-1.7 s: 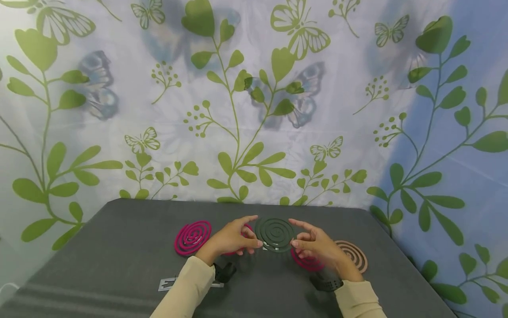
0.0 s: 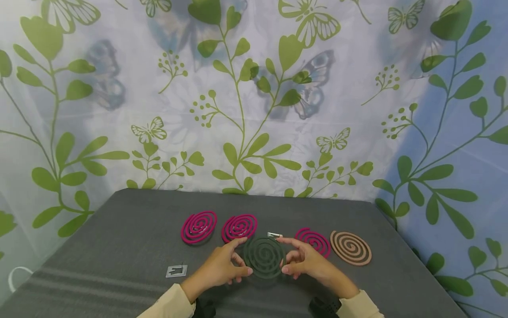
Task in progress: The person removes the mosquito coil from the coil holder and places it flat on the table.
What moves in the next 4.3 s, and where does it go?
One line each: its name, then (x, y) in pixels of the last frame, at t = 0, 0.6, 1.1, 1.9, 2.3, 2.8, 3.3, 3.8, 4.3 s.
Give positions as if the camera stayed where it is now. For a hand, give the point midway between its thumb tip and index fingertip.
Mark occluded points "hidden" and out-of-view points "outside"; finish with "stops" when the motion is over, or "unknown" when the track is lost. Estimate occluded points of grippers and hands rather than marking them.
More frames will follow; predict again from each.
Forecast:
dark green mosquito coil: (264, 257) (264, 267) stops
left hand: (253, 255) (253, 267) (253, 271) (254, 269) (257, 266) (245, 241) (234, 223) (230, 220) (229, 225)
right hand: (283, 254) (282, 263) (283, 263) (283, 264) (283, 262) (280, 255) (273, 241) (265, 227) (257, 224)

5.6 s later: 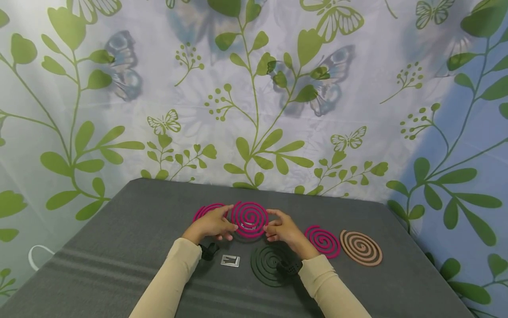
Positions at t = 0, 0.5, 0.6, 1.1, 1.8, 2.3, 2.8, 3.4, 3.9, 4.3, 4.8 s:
pink mosquito coil: (249, 218) (250, 213) (250, 213) (260, 216) (279, 229) (290, 240) (304, 259) (310, 269) (317, 266) stops
left hand: (239, 217) (240, 211) (241, 211) (250, 212) (269, 223) (282, 234) (293, 251) (301, 262) (307, 264) stops
right hand: (268, 221) (269, 216) (269, 215) (277, 217) (295, 230) (307, 241) (320, 259) (328, 271) (337, 266) stops

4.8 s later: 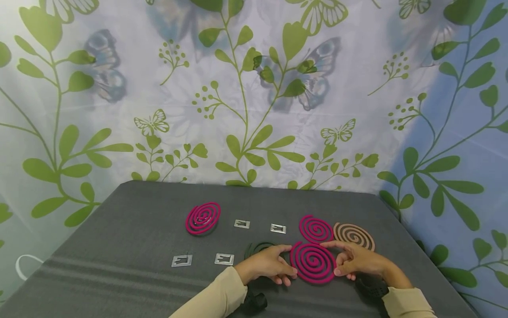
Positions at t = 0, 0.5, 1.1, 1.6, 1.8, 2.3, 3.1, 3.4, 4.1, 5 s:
left hand: (300, 262) (300, 261) (305, 256) (291, 239) (282, 231) (251, 215) (209, 192) (200, 190) (186, 198) (188, 214)
right hand: (332, 259) (331, 259) (331, 255) (322, 245) (317, 242) (297, 234) (262, 223) (254, 222) (240, 215) (222, 210)

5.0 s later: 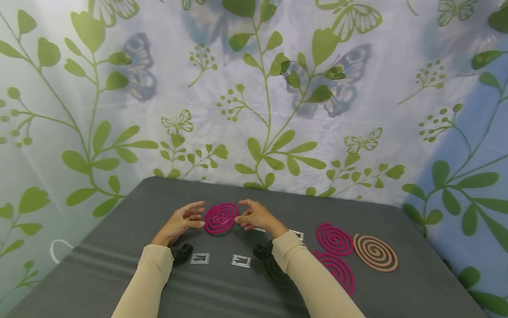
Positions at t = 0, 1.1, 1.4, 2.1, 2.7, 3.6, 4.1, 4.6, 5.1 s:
pink mosquito coil: (221, 218) (220, 217) (220, 212) (228, 201) (241, 202) (276, 222) (294, 235) (316, 246) (338, 259)
left hand: (207, 213) (210, 217) (210, 212) (217, 199) (230, 197) (266, 217) (282, 229) (302, 239) (324, 250)
right hand: (240, 212) (239, 217) (240, 212) (247, 203) (260, 203) (294, 224) (312, 237) (332, 246) (355, 257)

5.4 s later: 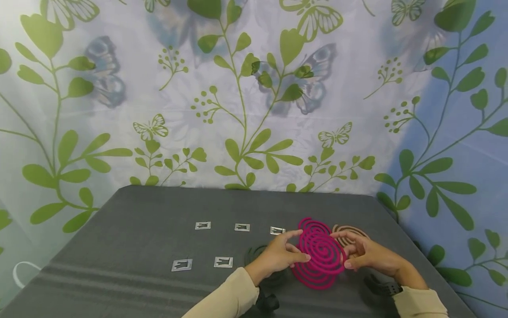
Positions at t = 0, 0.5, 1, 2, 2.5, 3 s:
pink mosquito coil: (323, 253) (331, 260) (341, 262) (357, 267) (361, 271) (360, 273)
left hand: (311, 245) (320, 252) (330, 256) (346, 269) (348, 273) (347, 273)
right hand: (341, 250) (346, 261) (356, 264) (380, 264) (383, 268) unknown

